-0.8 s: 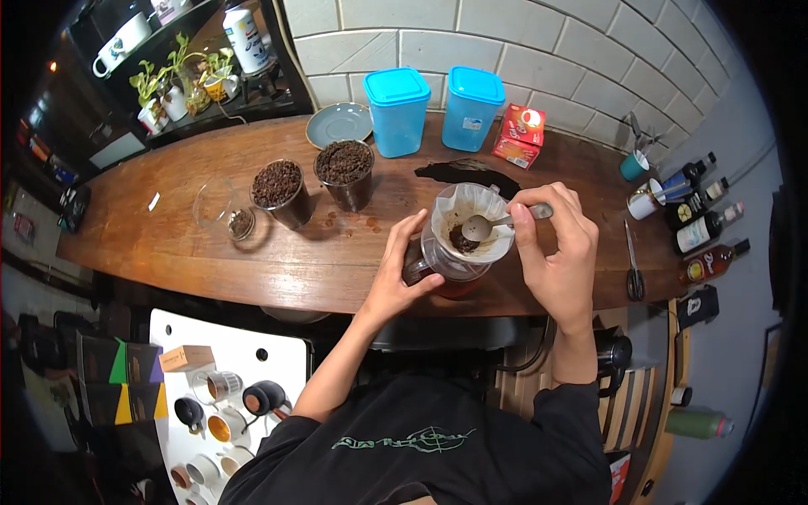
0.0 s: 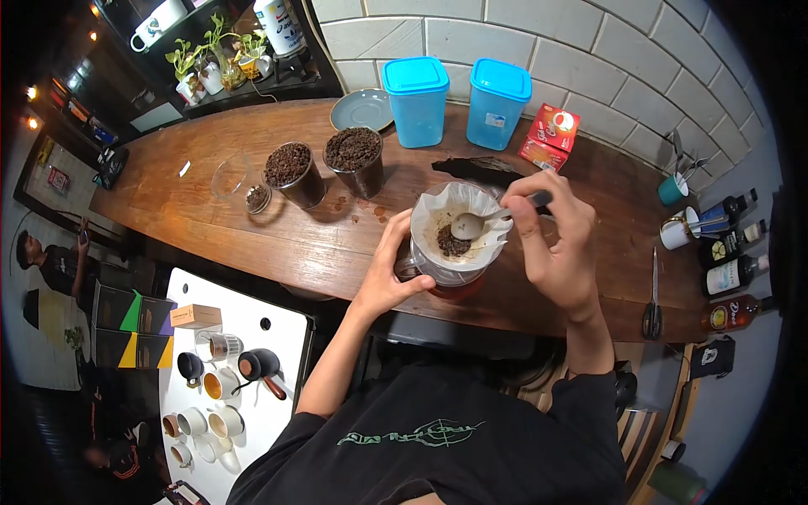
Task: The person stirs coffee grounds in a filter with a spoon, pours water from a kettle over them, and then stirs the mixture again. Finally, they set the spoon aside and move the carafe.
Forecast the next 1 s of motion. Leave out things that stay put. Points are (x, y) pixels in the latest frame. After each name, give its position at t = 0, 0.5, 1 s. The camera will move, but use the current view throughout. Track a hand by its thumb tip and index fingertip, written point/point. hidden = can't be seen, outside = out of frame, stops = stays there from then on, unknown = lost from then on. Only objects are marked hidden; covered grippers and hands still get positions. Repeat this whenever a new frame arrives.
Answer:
left hand: (442, 285)/(419, 213) (439, 287)/(410, 208) (127, 469)/(135, 394)
right hand: (510, 201)/(514, 202) (511, 198)/(506, 198) (588, 204)/(558, 180)

